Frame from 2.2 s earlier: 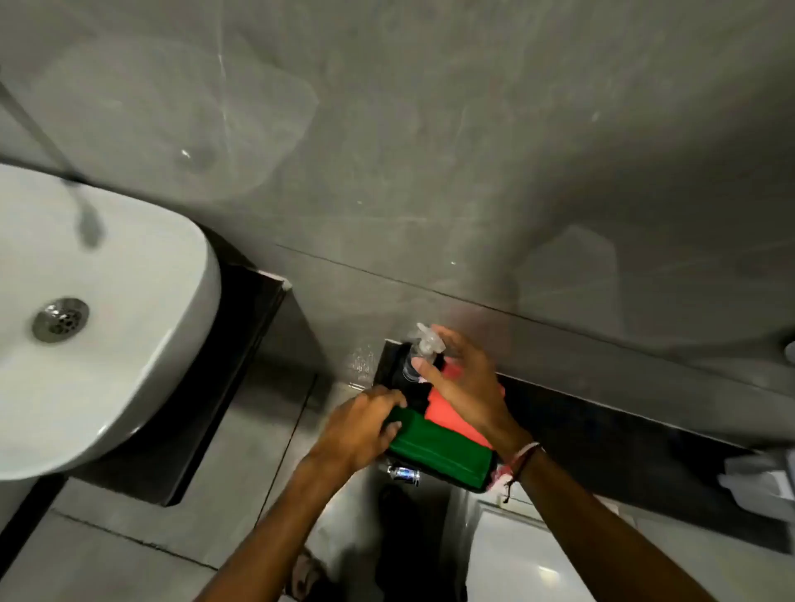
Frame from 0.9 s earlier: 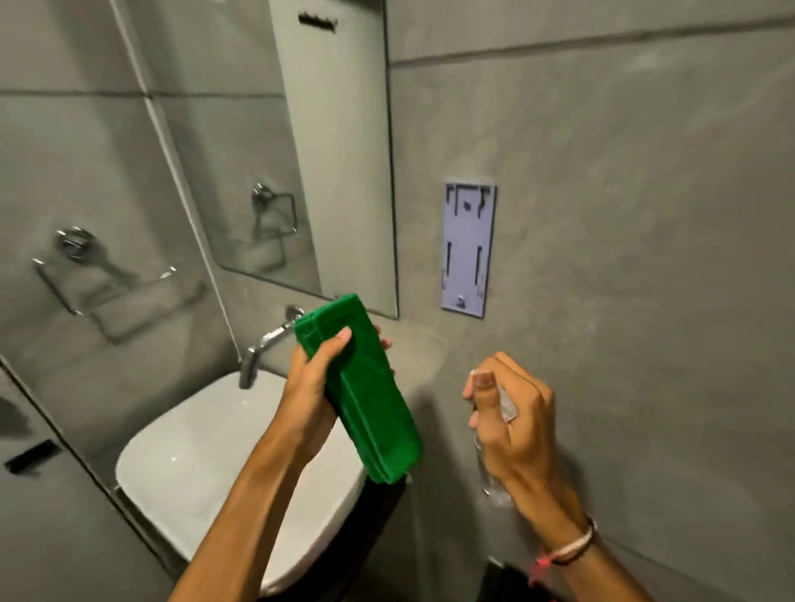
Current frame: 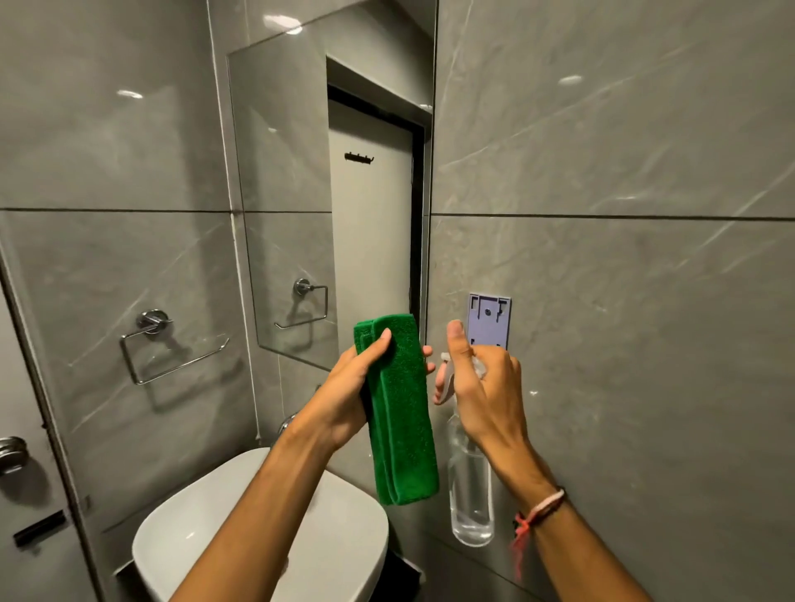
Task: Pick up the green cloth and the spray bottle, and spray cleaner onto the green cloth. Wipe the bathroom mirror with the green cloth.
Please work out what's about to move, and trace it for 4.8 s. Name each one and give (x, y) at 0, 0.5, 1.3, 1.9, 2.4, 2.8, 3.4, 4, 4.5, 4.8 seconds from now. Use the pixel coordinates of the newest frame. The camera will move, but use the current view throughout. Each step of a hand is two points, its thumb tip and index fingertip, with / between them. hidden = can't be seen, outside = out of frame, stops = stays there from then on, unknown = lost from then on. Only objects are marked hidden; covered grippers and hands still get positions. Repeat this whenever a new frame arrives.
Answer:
green cloth: (397, 410) (402, 385) (453, 533) (441, 548) (439, 504) (430, 390) (330, 219) (417, 6) (248, 211) (255, 262)
clear spray bottle: (470, 469) (505, 538) outside outside outside hidden hidden hidden hidden hidden
left hand: (396, 331)/(417, 342) (397, 311)/(417, 318) (447, 448)/(467, 448) (436, 470)/(450, 467) (440, 437)/(446, 439) (430, 299)/(442, 296) (297, 182)/(313, 154) (422, 6)/outside (244, 197)/(226, 188) (251, 245)/(232, 238)
right hand: (457, 324)/(442, 390) (469, 377)/(463, 443) outside outside (507, 566)/(509, 566) (423, 300)/(414, 294) (393, 141)/(408, 116) (452, 102)/(468, 50) (411, 113)/(446, 38) (410, 116)/(445, 46)

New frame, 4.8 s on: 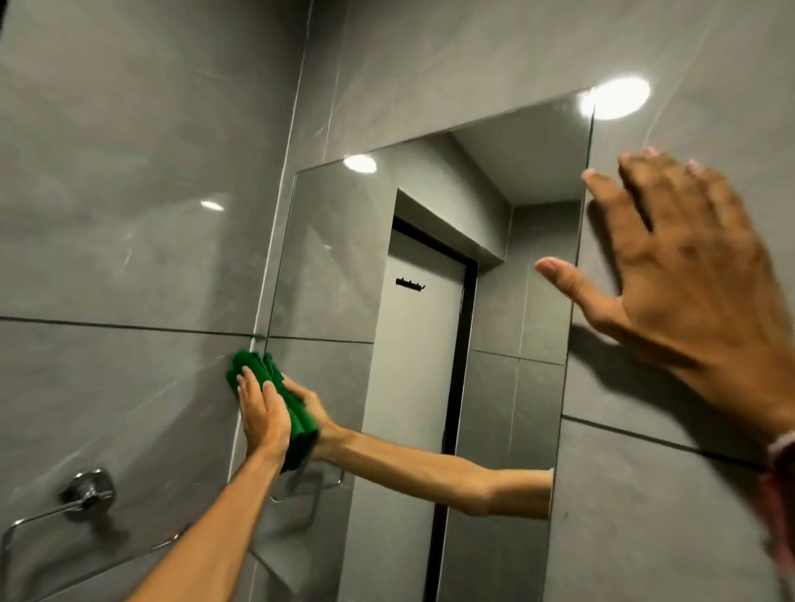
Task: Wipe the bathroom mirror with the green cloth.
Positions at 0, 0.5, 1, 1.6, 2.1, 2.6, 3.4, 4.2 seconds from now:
green cloth: (263, 407) (483, 126) (322, 320) (284, 529) (574, 221) (331, 583) (658, 227) hidden
left hand: (264, 383)/(244, 370) (500, 105)/(484, 60) (326, 298)/(303, 276) (279, 500)/(257, 501) (620, 231)/(594, 161) (329, 567)/(286, 564) (635, 278)/(605, 186) outside
right hand: (548, 259)/(605, 171) (579, 231)/(626, 162) (588, 227)/(639, 158) (571, 243)/(635, 169) (693, 224)/(695, 151) (598, 308)/(612, 224) (715, 156)/(762, 128) unknown

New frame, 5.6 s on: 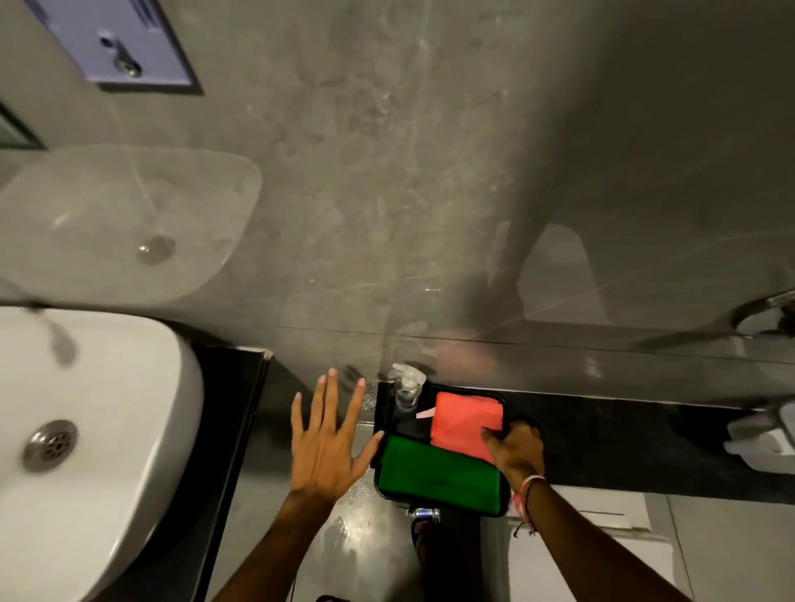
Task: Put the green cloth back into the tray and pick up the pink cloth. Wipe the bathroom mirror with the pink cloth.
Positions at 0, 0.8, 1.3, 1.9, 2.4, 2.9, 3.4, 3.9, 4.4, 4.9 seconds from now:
pink cloth: (467, 425) (463, 435) (117, 439) hidden hidden hidden hidden outside hidden hidden
left hand: (379, 434)/(356, 381) (363, 372)/(346, 330) (129, 363)/(211, 328) unknown
right hand: (483, 432)/(505, 437) (476, 413)/(477, 395) (182, 323)/(183, 231) unknown

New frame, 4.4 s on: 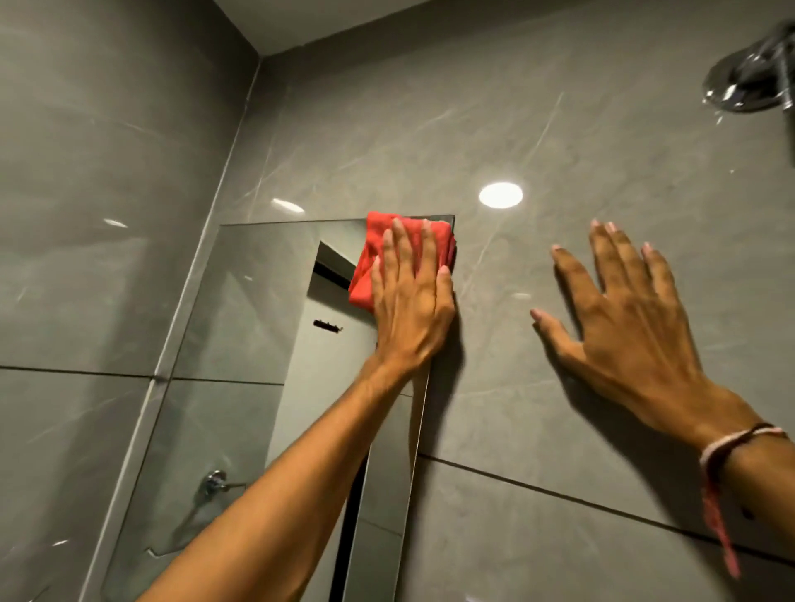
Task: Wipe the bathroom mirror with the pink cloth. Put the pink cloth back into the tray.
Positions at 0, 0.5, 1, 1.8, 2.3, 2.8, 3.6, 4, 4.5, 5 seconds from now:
pink cloth: (402, 258) (385, 268) (153, 585) (339, 323) (275, 476) outside (447, 209) (534, 248) outside hidden
left hand: (440, 271)/(419, 224) (407, 265)/(402, 225) (140, 578)/(120, 568) (361, 311)/(339, 279) (298, 485)/(279, 442) outside (482, 221)/(465, 170) (543, 281)/(521, 202) outside unknown
right hand: (537, 312)/(565, 244) (467, 321)/(488, 263) (454, 335)/(480, 277) (465, 335)/(485, 277) (476, 327)/(488, 279) (472, 328)/(490, 280) (483, 314)/(508, 267) (557, 241)/(581, 242) outside unknown

